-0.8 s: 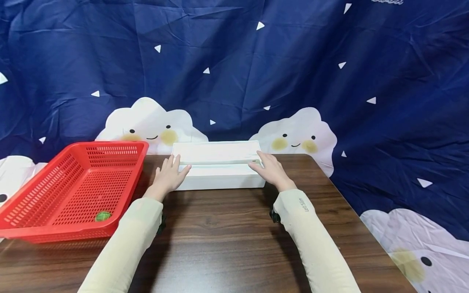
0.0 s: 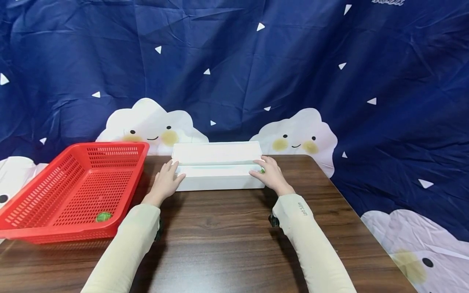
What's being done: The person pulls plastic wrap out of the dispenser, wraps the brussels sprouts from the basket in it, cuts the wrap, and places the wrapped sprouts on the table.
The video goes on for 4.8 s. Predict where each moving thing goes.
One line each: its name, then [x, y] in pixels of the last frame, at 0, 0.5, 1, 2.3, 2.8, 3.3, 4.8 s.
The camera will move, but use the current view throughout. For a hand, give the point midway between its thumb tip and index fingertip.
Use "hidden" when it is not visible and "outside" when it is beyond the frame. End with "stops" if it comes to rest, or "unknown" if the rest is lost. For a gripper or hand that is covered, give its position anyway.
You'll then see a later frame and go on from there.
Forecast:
left hand: [186, 168] [186, 167] [185, 168] [181, 166] [181, 164] [179, 160] [176, 151]
right hand: [258, 166] [257, 169] [263, 171] [263, 167] [265, 163] [266, 158] [272, 151]

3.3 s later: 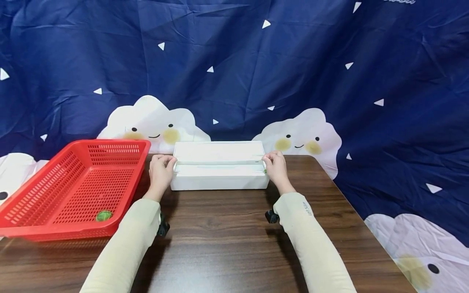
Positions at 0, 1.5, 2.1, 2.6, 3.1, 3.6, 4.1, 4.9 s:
clear plastic wrap sheet: [219, 163] [220, 159] [220, 159] [220, 160] [220, 163] [220, 172] [220, 183] [219, 198]
left hand: [181, 159] [178, 150] [174, 147] [171, 147] [167, 151] [164, 170] [165, 191] [171, 219]
right hand: [269, 159] [276, 152] [279, 150] [282, 152] [285, 158] [288, 177] [287, 195] [281, 215]

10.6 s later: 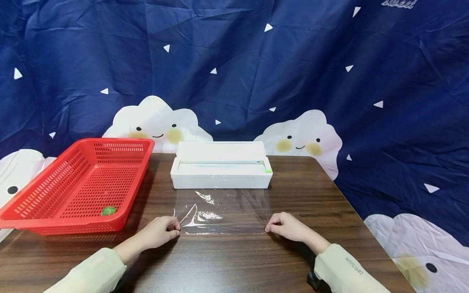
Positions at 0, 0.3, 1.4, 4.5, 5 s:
green brussels sprout: [109, 211] [109, 211] [109, 211] hidden [114, 196]
left hand: [184, 232] [183, 231] [178, 205] unknown

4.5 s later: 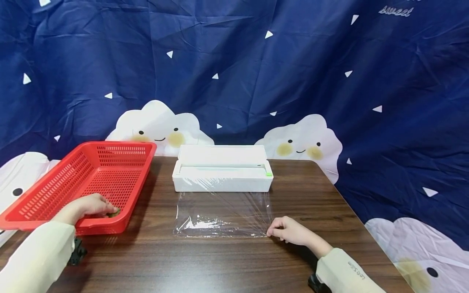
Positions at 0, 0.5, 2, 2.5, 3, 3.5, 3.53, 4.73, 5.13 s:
green brussels sprout: hidden [116, 198] [156, 172] [180, 174] [201, 179] [214, 186] [214, 187] [228, 213] [228, 221]

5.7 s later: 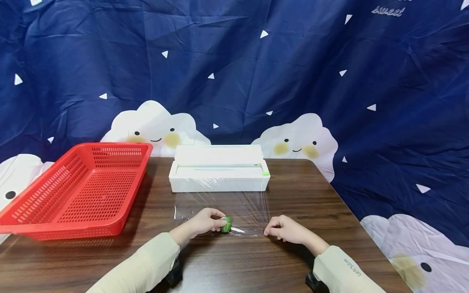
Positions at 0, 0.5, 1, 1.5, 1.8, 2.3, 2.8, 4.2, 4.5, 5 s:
left hand: [232, 220] [231, 220] [229, 218] [210, 216] [205, 217] [196, 218] [188, 225] [181, 232] [181, 228] [181, 222]
right hand: [271, 233] [271, 233] [272, 233] [271, 233] [272, 233] [272, 233] [271, 234] [273, 234] [273, 232] [273, 224]

